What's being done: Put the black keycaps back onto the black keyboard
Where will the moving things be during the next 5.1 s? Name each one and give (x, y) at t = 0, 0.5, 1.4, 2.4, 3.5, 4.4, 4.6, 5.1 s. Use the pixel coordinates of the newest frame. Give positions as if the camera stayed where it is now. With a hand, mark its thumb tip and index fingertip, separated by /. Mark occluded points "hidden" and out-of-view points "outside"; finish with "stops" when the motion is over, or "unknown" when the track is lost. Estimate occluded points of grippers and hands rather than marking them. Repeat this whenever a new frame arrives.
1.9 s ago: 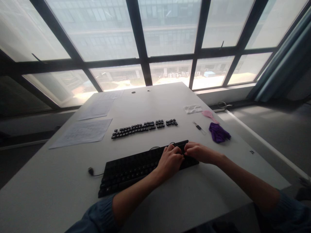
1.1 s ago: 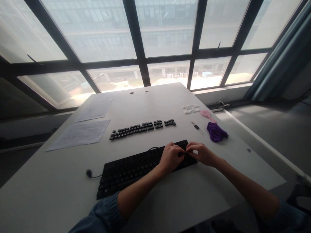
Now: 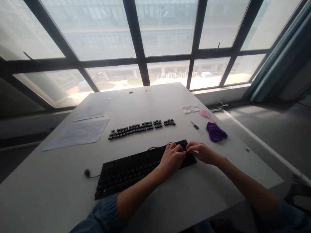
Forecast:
black keycap: (174, 124) (174, 124) (174, 124) (173, 123) (187, 151) hidden hidden hidden
left hand: (185, 156)/(187, 156) (185, 157)/(186, 156) (180, 152)/(180, 156) (126, 158)/(131, 158) (97, 166)/(104, 165) (94, 160)/(98, 154) (96, 147)/(98, 144) (108, 142)/(110, 140)
right hand: (189, 152)/(186, 155) (188, 152)/(187, 155) (189, 156)/(185, 157) (175, 124)/(173, 124) (189, 151)/(188, 151) (171, 143)/(171, 142) (139, 139)/(138, 138) (113, 141)/(115, 141)

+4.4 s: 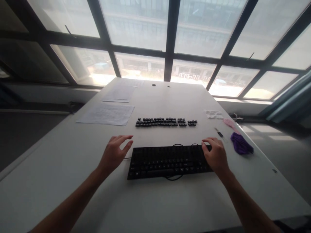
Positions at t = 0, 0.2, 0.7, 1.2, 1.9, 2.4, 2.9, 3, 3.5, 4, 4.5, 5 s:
black keycap: (138, 126) (138, 126) (137, 127) (135, 131) (134, 161) (134, 160) (134, 162) (134, 161) hidden hidden hidden hidden
black keycap: (141, 126) (141, 126) (139, 127) (140, 132) (137, 161) (137, 161) (137, 162) (137, 161) hidden hidden hidden hidden
black keycap: hidden hidden hidden hidden (140, 126) (140, 126) (140, 126) (140, 126) (142, 127) (142, 128) (142, 158) (142, 159)
black keycap: hidden hidden hidden hidden (143, 126) (143, 126) (143, 126) (143, 126) (146, 126) (145, 128) (146, 158) (146, 158)
left hand: (132, 141)/(133, 136) (130, 129)/(130, 127) (136, 127)/(138, 125) (135, 132)/(136, 131) (134, 162)/(136, 162) (133, 160)/(137, 160) (134, 162)/(135, 165) (134, 162)/(134, 166) (143, 127)/(143, 126) (142, 128)/(143, 128) (142, 160)/(145, 160) (142, 160)/(146, 161)
right hand: (204, 143)/(202, 142) (173, 132)/(171, 131) (141, 127)/(141, 128) (142, 132)/(141, 134) (139, 161)/(137, 163) (139, 161)/(138, 165) (137, 162)/(140, 165) (137, 163)/(140, 167) (148, 125)/(148, 126) (148, 129)/(147, 131) (149, 159)/(147, 160) (149, 159)/(146, 162)

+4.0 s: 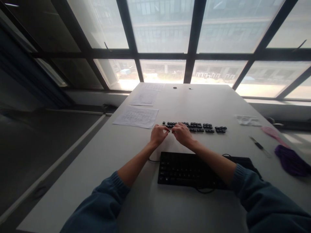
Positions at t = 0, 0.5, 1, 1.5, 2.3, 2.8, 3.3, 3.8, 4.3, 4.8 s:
black keycap: (169, 131) (172, 163) (172, 164) (173, 163) (173, 164) hidden hidden hidden hidden hidden
black keycap: (173, 131) (177, 163) (177, 164) (177, 163) (177, 164) hidden hidden hidden hidden hidden
black keycap: hidden (176, 129) (176, 129) (176, 129) (176, 129) (174, 129) (176, 129) (177, 144) (182, 163) (183, 164)
black keycap: hidden (178, 130) (178, 130) (178, 130) (178, 130) (179, 129) (179, 129) (180, 139) (185, 163) (186, 165)
left hand: (168, 131)/(169, 131) (171, 164)/(175, 165) (171, 164)/(175, 165) (172, 164)/(176, 166) (173, 167)/(173, 172) (175, 130)/(175, 128) (177, 130)/(177, 131) (177, 144)/(177, 144) (180, 165)/(182, 165) (182, 166)/(183, 169)
right hand: (174, 132)/(173, 134) (178, 164)/(176, 165) (178, 165)/(176, 167) (178, 164)/(176, 168) (177, 167)/(179, 173) (181, 129)/(180, 129) (179, 129)/(179, 130) (179, 139)/(179, 138) (185, 164)/(183, 165) (186, 165)/(185, 170)

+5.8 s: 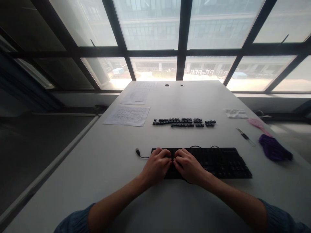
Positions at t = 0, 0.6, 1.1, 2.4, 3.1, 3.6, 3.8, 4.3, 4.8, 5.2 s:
black keycap: (172, 126) (173, 125) (174, 141) (180, 159) (181, 159) (180, 159) (181, 159) hidden hidden hidden
black keycap: (175, 126) (175, 124) (178, 138) (184, 158) (185, 158) (185, 159) (185, 159) hidden hidden hidden
black keycap: hidden hidden (179, 125) (179, 125) (179, 125) (179, 125) (179, 125) (179, 126) (178, 125) (185, 150)
black keycap: hidden hidden (182, 125) (182, 125) (182, 125) (182, 125) (182, 125) (182, 125) (180, 126) (192, 146)
left hand: (171, 162)/(172, 165) (173, 125)/(173, 125) (174, 142)/(175, 143) (180, 160)/(181, 164) (181, 161)/(181, 164) (180, 160)/(180, 164) (180, 161)/(179, 165) (178, 125)/(180, 124) (177, 125)/(179, 124) (185, 151)/(187, 150)
right hand: (175, 162)/(176, 167) (175, 124)/(175, 126) (179, 139)/(178, 139) (185, 158)/(185, 165) (184, 161)/(184, 164) (184, 161)/(185, 165) (184, 162)/(185, 166) (182, 124)/(182, 125) (181, 125)/(180, 127) (192, 147)/(191, 148)

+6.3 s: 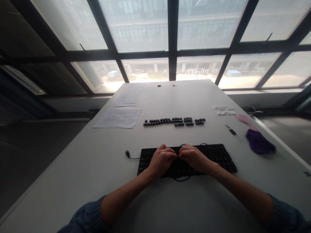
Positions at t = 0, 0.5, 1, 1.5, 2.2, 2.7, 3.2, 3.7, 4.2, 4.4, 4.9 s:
black keycap: (176, 124) (176, 124) (176, 124) (176, 124) (176, 124) (176, 124) (176, 125) (175, 125) (188, 154) stops
black keycap: (179, 124) (179, 124) (179, 124) (179, 124) (179, 124) (179, 124) (179, 124) (178, 124) (192, 154) stops
left hand: (177, 157)/(179, 158) (177, 156)/(179, 159) (177, 159)/(179, 160) (177, 160)/(179, 157) (178, 162)/(181, 157) (178, 162)/(181, 157) (177, 125)/(177, 123) (175, 126)/(176, 125) (188, 157)/(190, 156) stops
right hand: (181, 156)/(180, 161) (181, 155)/(180, 161) (182, 157)/(181, 163) (186, 155)/(181, 155) (185, 156)/(183, 162) (185, 161)/(183, 161) (179, 124)/(179, 125) (180, 125)/(178, 126) (194, 156)/(192, 158) stops

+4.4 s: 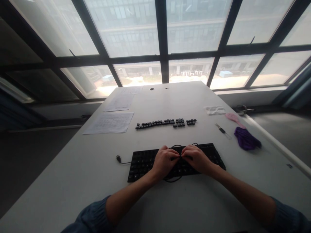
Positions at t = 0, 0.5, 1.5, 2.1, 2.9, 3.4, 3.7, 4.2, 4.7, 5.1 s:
black keycap: (175, 126) (175, 126) (175, 126) (174, 126) (187, 155) (187, 155) (187, 156) hidden hidden hidden
left hand: (180, 158)/(181, 157) (179, 158)/(182, 159) (181, 162)/(181, 161) (173, 158)/(176, 156) (172, 161)/(174, 160) (172, 160)/(173, 160) (172, 161)/(174, 160) (174, 142)/(176, 138) (179, 125)/(182, 125) (178, 127)/(180, 126)
right hand: (183, 156)/(182, 159) (184, 158)/(183, 161) (185, 159)/(184, 161) (176, 125)/(176, 126) (188, 156)/(187, 159) (187, 156)/(187, 161) (187, 158)/(188, 161) (189, 140)/(187, 138) (183, 124)/(182, 126) (183, 126)/(181, 128)

